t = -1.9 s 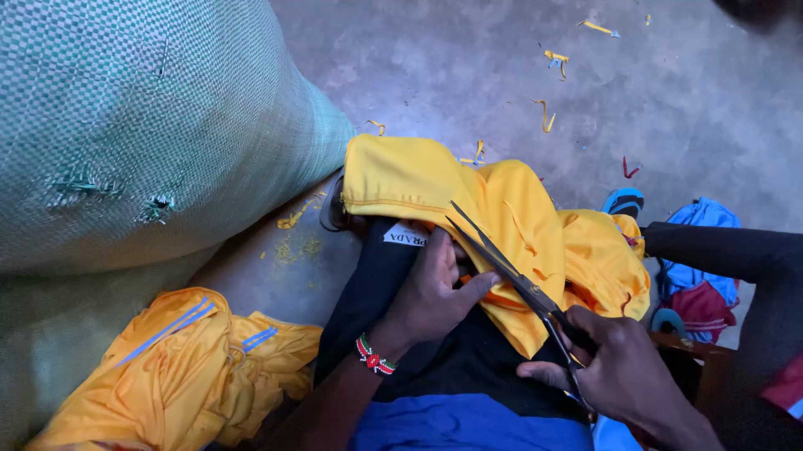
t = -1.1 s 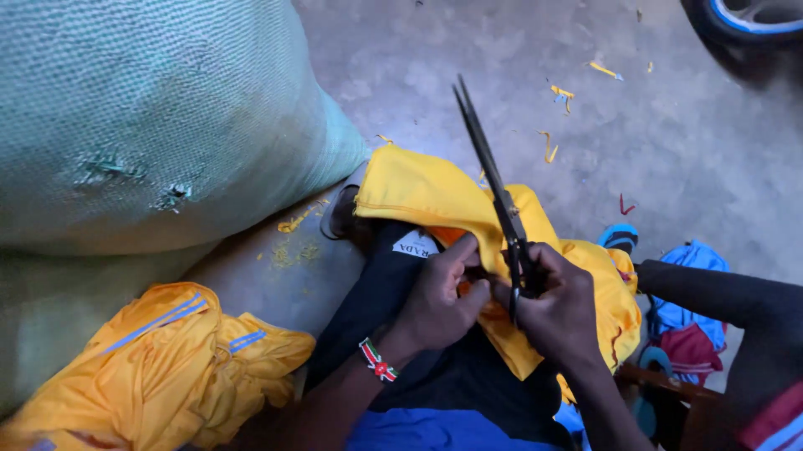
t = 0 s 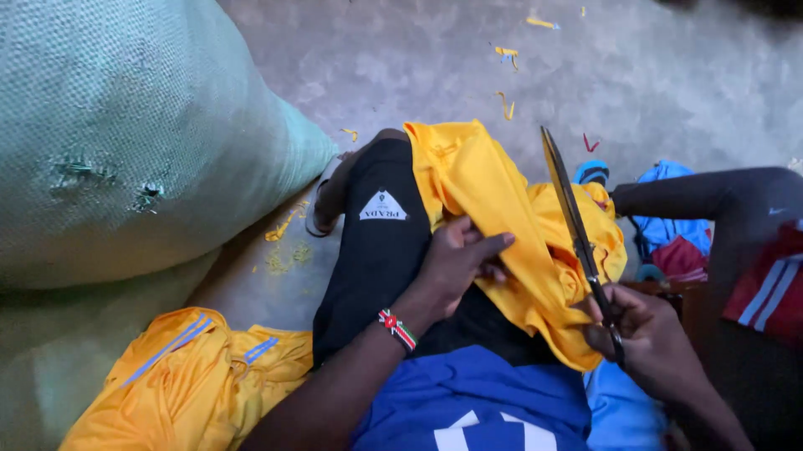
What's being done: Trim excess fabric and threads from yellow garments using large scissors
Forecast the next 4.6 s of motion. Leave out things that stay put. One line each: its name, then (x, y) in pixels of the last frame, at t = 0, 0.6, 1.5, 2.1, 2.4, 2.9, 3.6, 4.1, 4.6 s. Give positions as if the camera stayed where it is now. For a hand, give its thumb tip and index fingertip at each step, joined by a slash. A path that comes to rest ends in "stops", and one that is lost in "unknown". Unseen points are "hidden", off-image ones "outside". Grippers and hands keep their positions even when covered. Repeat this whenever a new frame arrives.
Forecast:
large black-handled scissors: (582, 251) (584, 271) (581, 280) (593, 296) (583, 282) (571, 272) (564, 269) (556, 266) (550, 267)
yellow jersey: (502, 232) (510, 214) (509, 197) (513, 195) (515, 190) (511, 190) (509, 189) (509, 187) (501, 188)
left hand: (510, 239)/(504, 228) (537, 241)/(530, 260) (541, 237)/(525, 213) (546, 239)/(535, 198) (547, 242)/(536, 207) (543, 241)/(526, 210) (540, 239)/(523, 213) (530, 229)/(517, 190) (531, 228)/(519, 186)
right hand: (580, 328)/(601, 328) (573, 330)/(595, 329) (583, 342)/(622, 334) (591, 358)/(639, 354) (577, 340)/(624, 342) (567, 333)/(612, 331) (557, 329)/(617, 320) (546, 338)/(600, 317) (543, 332)/(600, 317)

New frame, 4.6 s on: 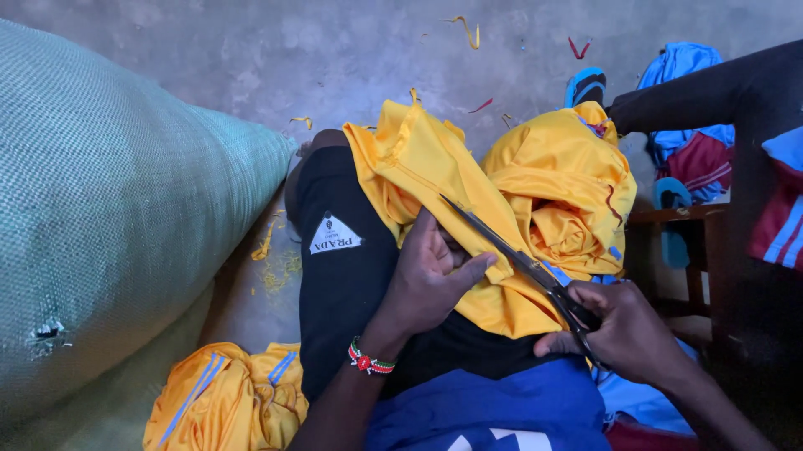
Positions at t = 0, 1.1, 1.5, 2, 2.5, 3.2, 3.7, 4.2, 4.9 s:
large black-handled scissors: (533, 271) (530, 267) (521, 261) (514, 256) (511, 249) (541, 231) (571, 132) (482, 118) (372, 101)
yellow jersey: (449, 210) (445, 217) (446, 216) (444, 219) (443, 217) (451, 219) (465, 225) (501, 298) (403, 250)
left hand: (493, 257)/(471, 201) (455, 220)/(455, 208) (471, 246)/(450, 200) (478, 247)/(449, 192) (477, 251)/(451, 198) (477, 246)/(453, 194) (388, 189)/(372, 138) (361, 325)/(376, 341) (314, 225)/(315, 212)
right hand: (535, 350)/(598, 326) (530, 355)/(589, 325) (517, 358)/(577, 316) (515, 351)/(567, 315) (533, 313)/(552, 308) (532, 321)/(578, 296) (534, 229)/(552, 223) unknown

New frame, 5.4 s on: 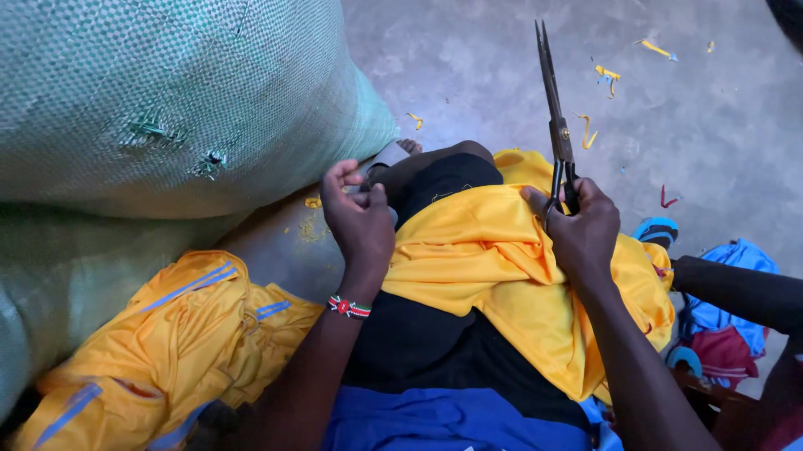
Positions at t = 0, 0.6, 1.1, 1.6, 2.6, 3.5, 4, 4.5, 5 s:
large black-handled scissors: (561, 138) (545, 165) (559, 227) (520, 214) (607, 151) (618, 237) (517, 166) (499, 163) (501, 167)
yellow jersey: (508, 263) (503, 257) (501, 264) (499, 260) (524, 274) (533, 290) (512, 287) stops
left hand: (380, 185)/(363, 169) (423, 196)/(427, 199) (419, 193)/(427, 200) (425, 190)/(430, 194) (382, 233)/(380, 232) (431, 225)/(454, 195) (467, 205)/(472, 204) (448, 216)/(463, 189) (458, 204)/(461, 203)
right hand: (528, 191)/(560, 201) (548, 232)/(591, 216) (592, 294)/(651, 265) (584, 253)/(610, 241) (587, 221)/(607, 219) (620, 288)/(628, 283) (515, 223)/(526, 222) (516, 223)/(518, 217) (520, 229)/(521, 221)

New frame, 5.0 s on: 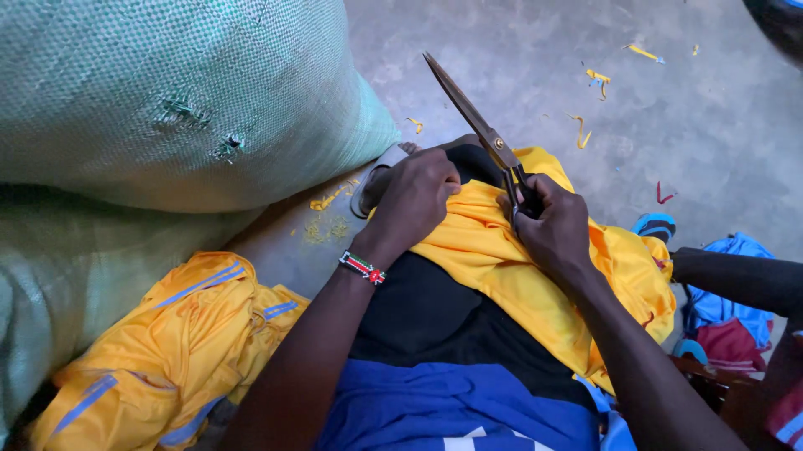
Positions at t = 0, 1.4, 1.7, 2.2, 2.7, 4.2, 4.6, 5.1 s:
large black-handled scissors: (497, 147) (538, 195) (538, 194) (552, 199) (513, 188) (469, 184) (464, 181) (443, 173)
yellow jersey: (512, 253) (522, 256) (522, 251) (518, 251) (522, 253) (484, 254) stops
left hand: (458, 180)/(461, 180) (435, 173)/(438, 180) (425, 174)/(432, 181) (431, 174)/(430, 184) (424, 181)/(428, 192) (351, 176)/(359, 178) (348, 178)/(357, 180) (331, 179)/(340, 178)
right hand: (517, 204)/(518, 197) (603, 245)/(626, 231) (613, 238)/(626, 227) (587, 258)/(646, 238) (550, 234)/(593, 210) (531, 230)/(551, 204) (540, 218)/(544, 206) (505, 216)/(522, 205)

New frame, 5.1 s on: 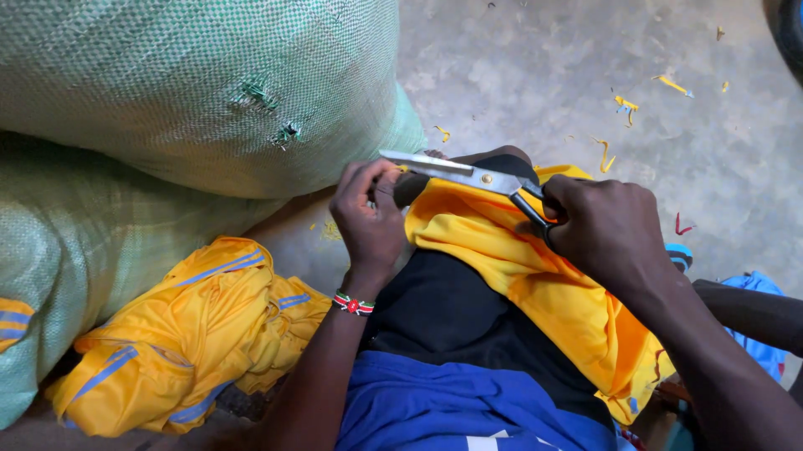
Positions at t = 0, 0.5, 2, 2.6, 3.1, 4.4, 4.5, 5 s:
large black-handled scissors: (487, 179) (432, 153) outside (800, 261) (672, 181) (664, 192) (621, 208) (674, 295)
yellow jersey: (527, 263) (553, 252) (630, 279) (616, 271) (622, 282) (587, 244) (579, 240) (588, 247)
left hand: (383, 174)/(392, 174) (444, 213)/(434, 203) (517, 198)/(543, 173) (619, 341)/(639, 317) (572, 254)/(576, 252) (470, 210)/(478, 200) (469, 212)/(480, 196) (473, 207)/(475, 213)
right hand: (545, 227)/(563, 218) (481, 207)/(490, 185) (781, 327)/outside (744, 302)/(759, 314) (641, 229)/(659, 236) (628, 245)/(652, 252) (602, 255)/(637, 255) (639, 340)/(670, 340)

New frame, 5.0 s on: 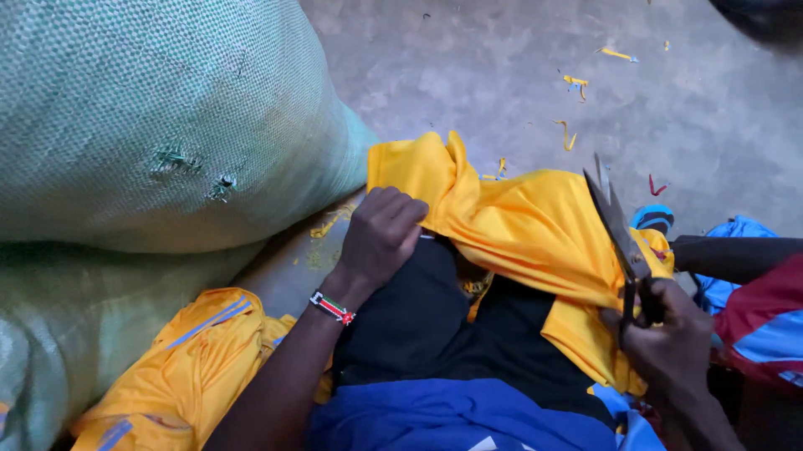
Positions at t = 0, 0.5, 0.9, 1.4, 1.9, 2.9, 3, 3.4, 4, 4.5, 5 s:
large black-handled scissors: (632, 259) (605, 237) (534, 208) (551, 189) (509, 186) (498, 213) (507, 222) (518, 237) (512, 237) (491, 234) (518, 230)
yellow jersey: (527, 232) (529, 241) (507, 231) (514, 222) (489, 236) (476, 257) (478, 257) (482, 264) stops
left hand: (414, 216)/(414, 221) (391, 193)/(392, 199) (393, 186)/(391, 202) (445, 138)/(453, 135) (394, 208)/(367, 175) (394, 239)/(393, 242) (392, 239)/(391, 242) (392, 232)/(393, 238) (383, 232)/(388, 236) (372, 236)/(381, 240) (399, 250)/(403, 232)
right hand: (609, 310)/(638, 304) (597, 316)/(609, 291) (526, 268)/(546, 258) (535, 251)/(558, 246) (504, 246)/(524, 240) (522, 260)/(547, 249) (544, 267)/(567, 253) (578, 282)/(595, 270) (575, 274)/(592, 265) (553, 271)/(566, 255) (590, 274)/(594, 262)

